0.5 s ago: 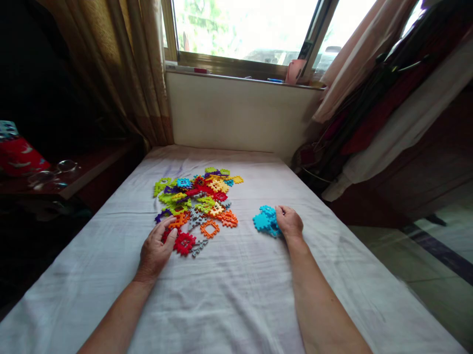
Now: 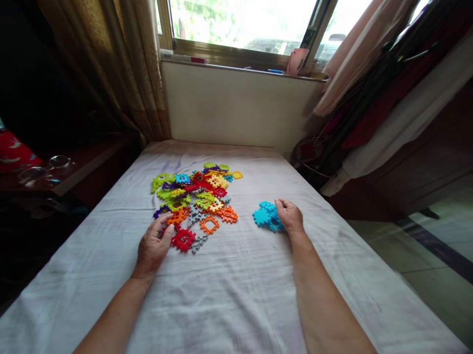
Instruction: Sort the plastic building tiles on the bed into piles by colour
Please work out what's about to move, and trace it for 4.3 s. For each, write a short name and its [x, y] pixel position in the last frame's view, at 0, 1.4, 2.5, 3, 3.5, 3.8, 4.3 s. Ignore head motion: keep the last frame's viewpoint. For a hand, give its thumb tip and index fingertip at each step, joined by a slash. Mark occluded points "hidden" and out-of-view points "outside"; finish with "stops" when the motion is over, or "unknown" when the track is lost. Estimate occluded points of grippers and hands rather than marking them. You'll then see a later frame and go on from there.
blue lattice square tile: [183, 179] [183, 179] [183, 179] [184, 178] [220, 205] [269, 198] [266, 206]
left hand: [171, 226]/[172, 216] [173, 224]/[177, 215] [180, 184]/[180, 178] [181, 181]/[178, 178] [216, 210]/[216, 212] [196, 223]/[197, 212] [149, 210]/[148, 201]
right hand: [276, 200]/[275, 201] [241, 203]/[238, 205] [243, 201]/[238, 206] [242, 203]/[238, 206] [225, 207]/[221, 207] [271, 197]/[271, 192] [268, 196]/[266, 196]

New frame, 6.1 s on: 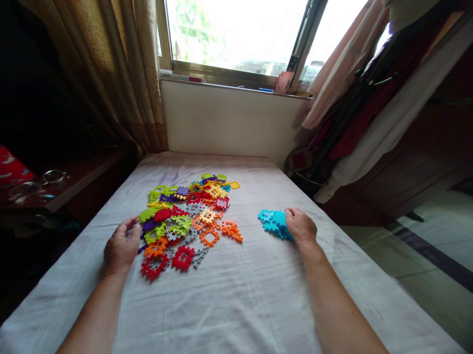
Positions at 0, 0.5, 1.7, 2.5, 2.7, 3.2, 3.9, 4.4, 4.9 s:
small blue tile: hidden hidden [183, 187] [270, 208] [268, 211] hidden hidden hidden hidden
blue plastic tile: [226, 188] [226, 188] [226, 188] [226, 188] [226, 188] [225, 188] [239, 192] [277, 209] hidden
right hand: [290, 211]/[287, 211] [221, 192]/[221, 185] [184, 190]/[186, 192] [270, 203]/[269, 204] [268, 199]/[268, 201] [222, 191]/[227, 187] [238, 194]/[242, 194] [279, 211]/[284, 210] [252, 202]/[251, 196]

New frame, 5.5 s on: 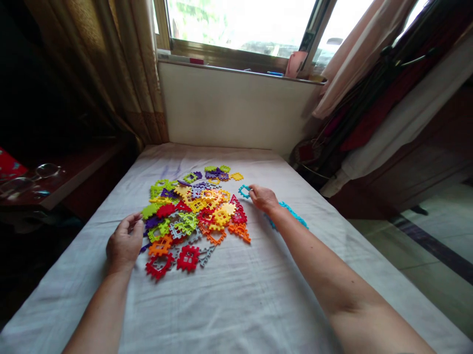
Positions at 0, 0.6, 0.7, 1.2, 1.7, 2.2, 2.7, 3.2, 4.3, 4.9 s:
blue square frame tile: [245, 192] [283, 207] hidden hidden hidden hidden hidden hidden hidden hidden
pile of blue tiles: [290, 214] [290, 214] [282, 216] [285, 201] [285, 187] stops
pile of mixed-colour tiles: [194, 215] [194, 215] [194, 215] [194, 215] [194, 215] [195, 218] [197, 221] [189, 226] [199, 223] [202, 221]
left hand: [140, 221]/[139, 216] [140, 222]/[139, 216] [140, 222]/[139, 216] [140, 222]/[138, 216] [141, 222]/[139, 218] [141, 223]/[140, 217] [144, 223]/[142, 217] [147, 224]/[147, 217] [153, 224]/[151, 215] [159, 231]/[151, 217]
right hand: [252, 192]/[249, 191] [285, 209]/[288, 198] [274, 219]/[272, 205] [271, 205]/[270, 199] [273, 187]/[274, 184] [218, 167]/[225, 164] [206, 187]/[210, 180] [166, 181]/[171, 171] [217, 180]/[220, 175] [255, 230]/[252, 225]

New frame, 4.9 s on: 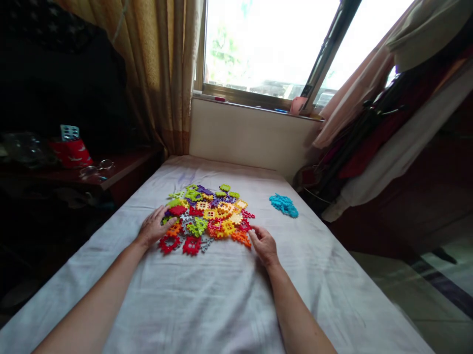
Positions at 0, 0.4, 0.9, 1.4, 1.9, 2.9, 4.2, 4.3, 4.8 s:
yellow lattice square tile: [228, 227] [228, 227] [228, 227] [229, 227] [272, 219] [263, 225] hidden hidden hidden
yellow window tile: hidden hidden hidden [223, 234] [223, 234] [219, 236] [264, 224] [264, 224] [268, 221]
left hand: [174, 218]/[168, 209] [192, 245]/[187, 222] [208, 244]/[213, 234] [213, 245]/[216, 234] [212, 245]/[217, 234] [211, 244]/[213, 234] [207, 242]/[213, 233] [208, 242]/[213, 233] [203, 235]/[209, 227]
right hand: [250, 231]/[248, 228] [240, 242]/[240, 233] [232, 234]/[233, 229] [234, 229]/[230, 230] [277, 224]/[273, 223] [220, 246]/[221, 236] [264, 231]/[267, 227] [265, 231]/[267, 226] [243, 225]/[244, 216]

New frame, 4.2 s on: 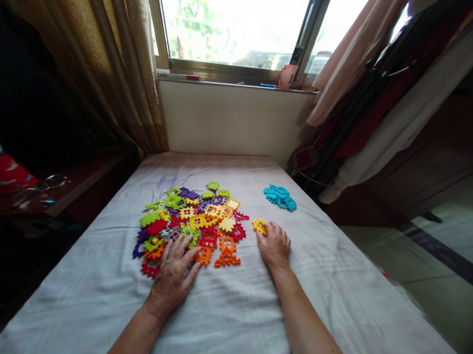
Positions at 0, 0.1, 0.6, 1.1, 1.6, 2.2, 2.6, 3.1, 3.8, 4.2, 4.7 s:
solid yellow tile: [227, 224] [227, 224] [227, 224] [247, 220] [258, 223] [266, 225] [266, 225] [266, 225] hidden hidden hidden
yellow frame tile: hidden hidden hidden hidden hidden [222, 211] [217, 212] [277, 220] [272, 223] stops
left hand: [194, 262]/[200, 249] [194, 261]/[200, 248] [187, 256]/[194, 244] [179, 251]/[184, 238] [161, 241]/[163, 232] [142, 236]/[143, 228] stops
right hand: [260, 233]/[262, 227] [261, 233]/[263, 226] [235, 232]/[236, 221] [248, 229]/[251, 220] [258, 231]/[261, 221] [235, 224]/[233, 214] [212, 218]/[213, 208] [275, 223]/[279, 219] [274, 223]/[276, 218] [228, 222]/[226, 212] [229, 220]/[231, 210]

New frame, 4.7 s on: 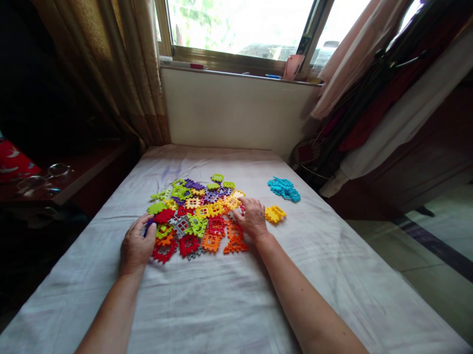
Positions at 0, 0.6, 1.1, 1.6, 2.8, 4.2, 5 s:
yellow plastic tile: [232, 203] [271, 209] [273, 212] [273, 212] hidden hidden hidden
yellow lattice tile: [216, 208] [216, 208] [216, 208] [216, 207] [273, 211] stops
right hand: [234, 210]/[236, 200] [269, 209]/[272, 205] [233, 214]/[231, 212] [215, 213]/[218, 207] [282, 214]/[282, 213] [233, 215]/[231, 212] [225, 211]/[222, 213]

